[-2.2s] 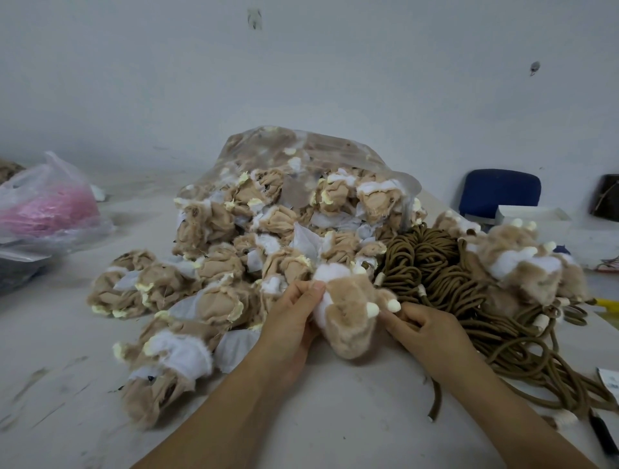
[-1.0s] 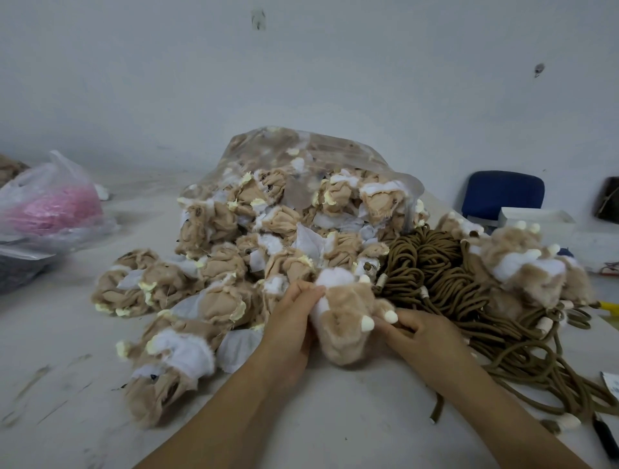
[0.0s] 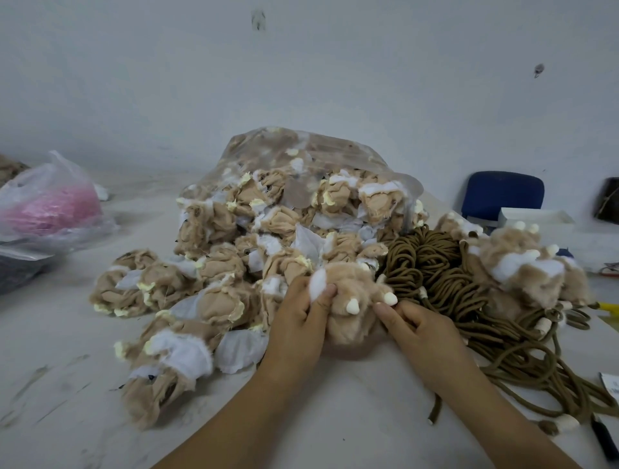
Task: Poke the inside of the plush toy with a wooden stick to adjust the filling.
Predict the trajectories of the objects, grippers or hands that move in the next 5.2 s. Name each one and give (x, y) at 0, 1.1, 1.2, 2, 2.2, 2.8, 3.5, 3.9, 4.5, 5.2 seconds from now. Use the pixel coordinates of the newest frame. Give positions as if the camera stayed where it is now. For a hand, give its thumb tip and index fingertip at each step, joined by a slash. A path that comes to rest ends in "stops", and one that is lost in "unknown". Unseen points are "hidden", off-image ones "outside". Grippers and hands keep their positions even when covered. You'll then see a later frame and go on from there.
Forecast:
tan and white plush toy: (348, 302) (343, 311) (344, 313) (341, 317) (344, 324) (335, 311) (345, 322) (344, 332) (342, 317) (347, 320)
left hand: (329, 284)/(333, 286) (337, 277)/(333, 271) (339, 280)/(334, 273) (336, 277)/(341, 278) (341, 280)/(354, 288) (313, 264)/(330, 273) (331, 271)/(346, 291) (348, 285)/(352, 311) (328, 271)/(348, 283) (334, 272)/(357, 287)
right hand: (382, 307)/(400, 334) (366, 316)/(383, 344) (367, 317)/(391, 343) (362, 316)/(376, 346) (359, 321)/(377, 349) (356, 317)/(369, 346) (364, 323)/(389, 345) (361, 333)/(382, 351) (357, 320)/(376, 352) (362, 325)/(384, 359)

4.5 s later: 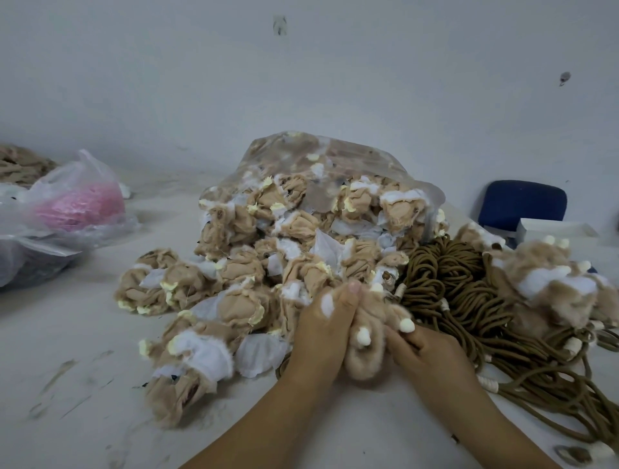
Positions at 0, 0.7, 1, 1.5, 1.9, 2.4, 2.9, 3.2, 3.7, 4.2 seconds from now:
tan and white plush toy: (366, 328) (370, 331) (373, 334) (371, 323) (368, 312) (369, 318) (359, 317) (363, 320) (370, 321) (364, 319)
left hand: (353, 280)/(371, 293) (359, 282)/(381, 298) (363, 283)/(384, 304) (361, 290)/(364, 286) (356, 286)/(354, 279) (359, 290)/(363, 286) (317, 271)/(354, 282) (334, 278)/(357, 292) (361, 286)/(377, 296) (346, 281)/(360, 281)
right hand: (378, 331)/(398, 365) (384, 336)/(407, 373) (391, 334)/(411, 367) (391, 325)/(407, 359) (393, 324)/(404, 355) (388, 332)/(396, 357) (374, 338)/(389, 360) (380, 339)/(391, 365) (382, 334)/(390, 360) (391, 331)/(392, 356)

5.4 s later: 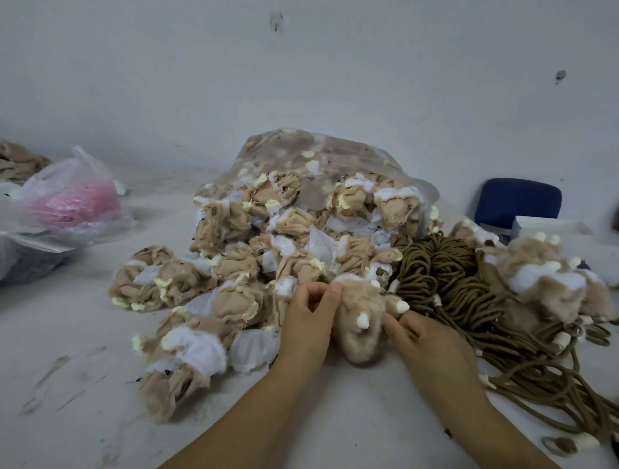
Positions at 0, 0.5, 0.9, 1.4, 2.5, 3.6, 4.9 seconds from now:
tan and white plush toy: (362, 317) (364, 315) (356, 308) (363, 308) (368, 306) (361, 309) (351, 305)
left hand: (336, 282)/(336, 290) (342, 286)/(343, 300) (332, 295)/(334, 306) (337, 293)/(334, 309) (346, 287)/(361, 292) (341, 288)/(355, 287) (335, 278)/(342, 283)

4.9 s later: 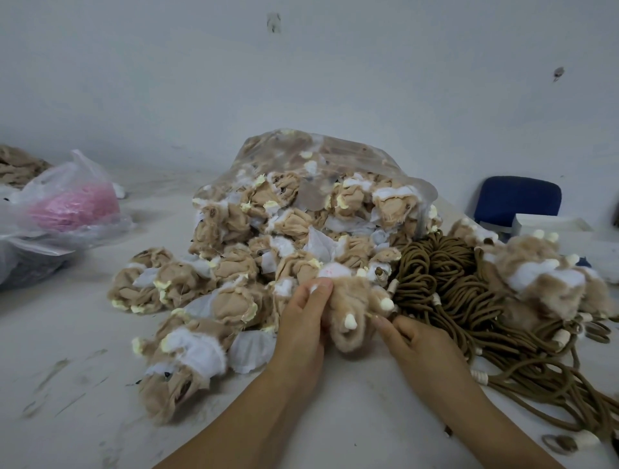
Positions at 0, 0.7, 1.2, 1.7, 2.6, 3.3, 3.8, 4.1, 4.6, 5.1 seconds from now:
tan and white plush toy: (350, 306) (361, 316) (359, 322) (354, 310) (361, 322) (366, 315) (365, 313) (365, 314) (367, 303) (367, 307)
left hand: (333, 279)/(341, 284) (338, 282)/(355, 287) (347, 282)/(360, 295) (332, 274)/(352, 282) (349, 283)/(371, 301) (342, 288)/(348, 287) (348, 297)/(347, 308) (344, 300)/(346, 307) (345, 310)/(354, 312) (347, 293)/(352, 310)
right hand: (382, 322)/(406, 352) (377, 323)/(394, 353) (372, 327)/(390, 358) (371, 321)/(372, 348) (376, 327)/(387, 353) (389, 316)/(408, 349) (391, 316)/(414, 344) (392, 316)/(415, 344) (389, 317)/(406, 346) (388, 319)/(405, 348)

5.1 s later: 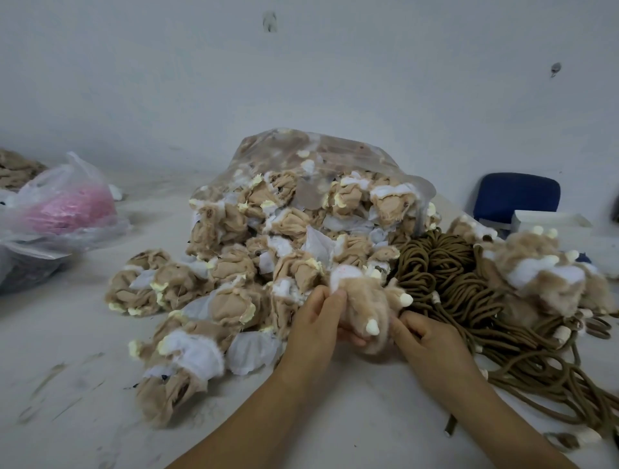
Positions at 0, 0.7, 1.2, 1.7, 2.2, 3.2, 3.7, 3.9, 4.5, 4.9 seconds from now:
tan and white plush toy: (366, 306) (364, 292) (364, 292) (362, 300) (352, 294) (352, 298) (363, 301) (357, 296) (357, 294) (362, 297)
thin wooden stick: hidden (410, 311) (407, 324) (398, 312) (391, 308) hidden hidden hidden hidden hidden
left hand: (345, 291)/(351, 309) (339, 299)/(339, 306) (342, 292)/(355, 313) (338, 291)/(344, 313) (331, 292)/(335, 309) (327, 288)/(342, 300) (346, 282)/(344, 299) (341, 279)/(334, 302) (344, 279)/(337, 303) (347, 281)/(341, 301)
right hand: (387, 317)/(404, 346) (393, 309)/(399, 326) (385, 315)/(388, 335) (391, 314)/(393, 327) (391, 310)/(391, 329) (377, 320)/(379, 334) (383, 317)/(380, 335) (380, 316)/(385, 340) (385, 317)/(394, 341) (381, 320)/(382, 337)

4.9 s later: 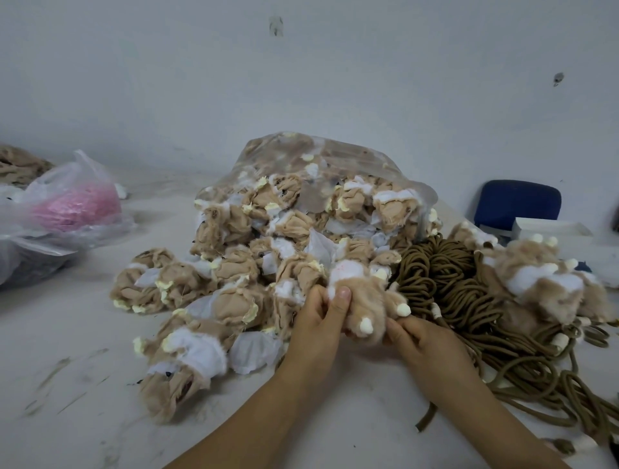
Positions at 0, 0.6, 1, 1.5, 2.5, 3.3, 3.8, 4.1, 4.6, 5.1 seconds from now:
tan and white plush toy: (364, 300) (357, 296) (357, 292) (360, 300) (361, 302) (364, 307) (361, 305) (366, 311) (356, 294) (349, 287)
left hand: (349, 284)/(342, 304) (333, 277)/(337, 303) (341, 281)/(335, 293) (348, 283)/(352, 281) (329, 282)/(347, 283) (353, 287)/(367, 290) (345, 283)/(354, 289) (353, 289)/(366, 296) (343, 279)/(358, 280) (338, 277)/(345, 271)
right hand: (382, 323)/(382, 340) (387, 319)/(393, 343) (388, 321)/(400, 344) (381, 325)/(394, 345) (388, 324)/(394, 340) (381, 325)/(386, 349) (385, 321)/(396, 343) (379, 324)/(390, 348) stops

